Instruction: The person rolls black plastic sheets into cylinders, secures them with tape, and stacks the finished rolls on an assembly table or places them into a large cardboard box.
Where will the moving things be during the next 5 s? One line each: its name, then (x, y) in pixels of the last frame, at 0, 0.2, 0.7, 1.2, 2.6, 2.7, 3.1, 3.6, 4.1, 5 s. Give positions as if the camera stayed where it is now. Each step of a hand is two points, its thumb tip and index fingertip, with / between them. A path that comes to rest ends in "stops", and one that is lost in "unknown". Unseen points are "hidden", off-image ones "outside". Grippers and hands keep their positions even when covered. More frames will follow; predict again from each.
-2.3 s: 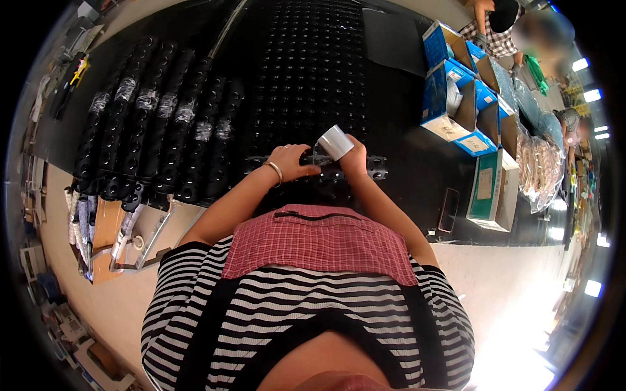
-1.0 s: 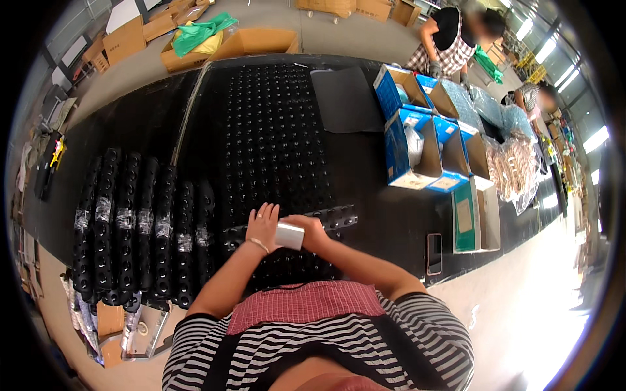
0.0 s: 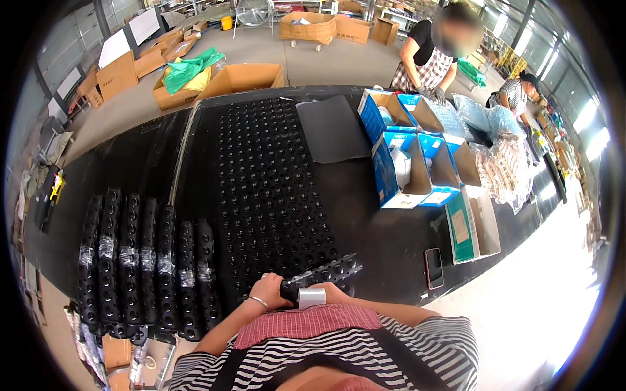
roll of clear tape: (312, 298) (288, 277) (267, 254) (285, 274) (277, 249) (271, 237) (277, 261) (371, 263) hidden hidden
rolled black plastic sheet: (301, 284) (288, 269) (266, 228) (282, 266) (279, 233) (275, 233) (282, 227) (269, 224) (54, 259) (114, 257)
left hand: (291, 303)/(282, 283) (277, 282)/(267, 265) (256, 237)/(245, 225) (275, 280)/(264, 261) (270, 242)/(270, 222) (271, 245)/(269, 225) (277, 239)/(272, 218) (256, 252)/(251, 230) (60, 283)/(41, 268) (88, 271)/(88, 262)
right hand: (307, 304)/(303, 296) (285, 276)/(280, 266) (265, 250)/(259, 242) (283, 272)/(275, 262) (275, 249)/(269, 238) (271, 237)/(266, 227) (282, 264)/(275, 254) (380, 263)/(382, 260) (356, 240)/(358, 239) (360, 247)/(361, 246)

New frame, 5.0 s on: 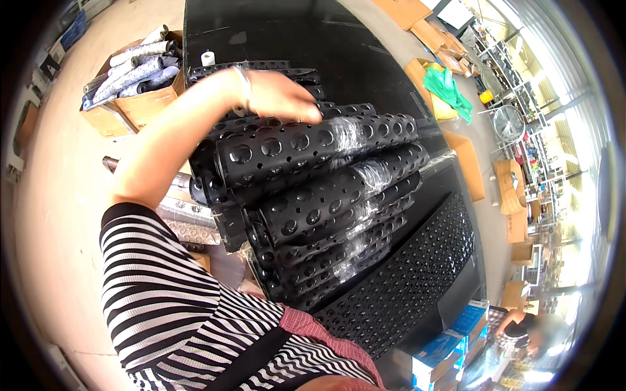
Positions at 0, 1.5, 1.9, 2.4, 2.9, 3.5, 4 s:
roll of clear tape: hidden hidden hidden (362, 378) outside stops
rolled black plastic sheet: (323, 142) (345, 148) (284, 110) (336, 166) stops
black dimpled plastic sheet: (416, 283) (416, 283) (416, 283) (416, 283) (416, 283) (386, 305) (389, 304)
left hand: (311, 122)/(303, 98) (334, 179)/(351, 124) (249, 101)/(272, 77) (341, 316)/(357, 309) (306, 333)/(337, 329) (311, 334)/(328, 328) (329, 328)/(341, 319)
right hand: (381, 356)/(380, 354) (367, 369)/(367, 367) (363, 372)/(364, 369) (367, 379)/(368, 376) (354, 374)/(363, 368) (355, 361)/(356, 359) (385, 353)/(384, 352)

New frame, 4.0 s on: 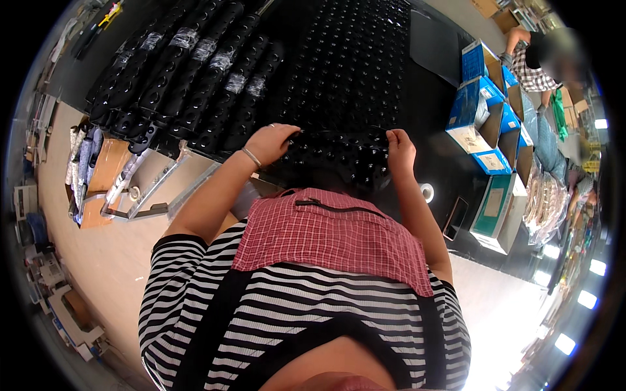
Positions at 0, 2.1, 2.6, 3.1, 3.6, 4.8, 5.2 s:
black dimpled plastic sheet: (347, 88) (350, 98) (349, 101) (349, 101) (348, 104) (347, 109) (347, 110)
left hand: (294, 146)/(297, 129) (301, 160)/(306, 147) (297, 161)/(301, 155) (299, 162)/(301, 156) (302, 153)/(302, 147) (310, 137)/(309, 133) (309, 139)/(311, 128)
right hand: (387, 133)/(388, 135) (358, 178)/(363, 165) (359, 181)/(361, 174) (359, 182)/(361, 175) (359, 173)/(363, 170) (364, 157)/(370, 153) (365, 154)/(370, 147)

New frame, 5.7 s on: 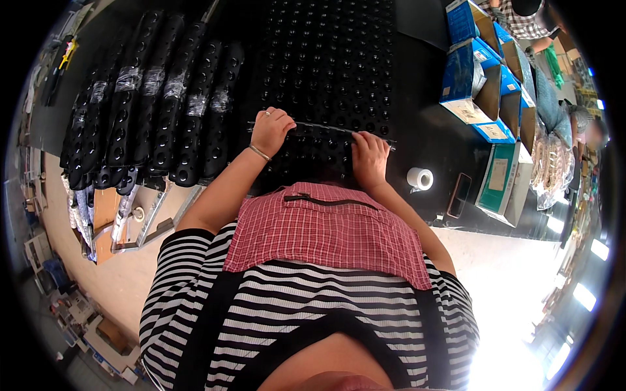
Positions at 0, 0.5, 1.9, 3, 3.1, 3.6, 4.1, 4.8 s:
black dimpled plastic sheet: (327, 100) (325, 104) (329, 54) (324, 110) (326, 103) (327, 82) (320, 100) (322, 108)
left hand: (293, 124)/(290, 124) (306, 116)/(297, 90) (313, 66)/(313, 39) (315, 106)/(309, 82) (316, 93)/(310, 70) (312, 95)/(311, 69) (281, 99)/(260, 78) (267, 106)/(250, 90)
right hand: (353, 144)/(356, 133) (341, 124)/(358, 102) (339, 64)/(347, 44) (338, 123)/(348, 101) (339, 101)/(351, 83) (339, 94)/(349, 69) (377, 102)/(382, 94) (389, 111)/(398, 110)

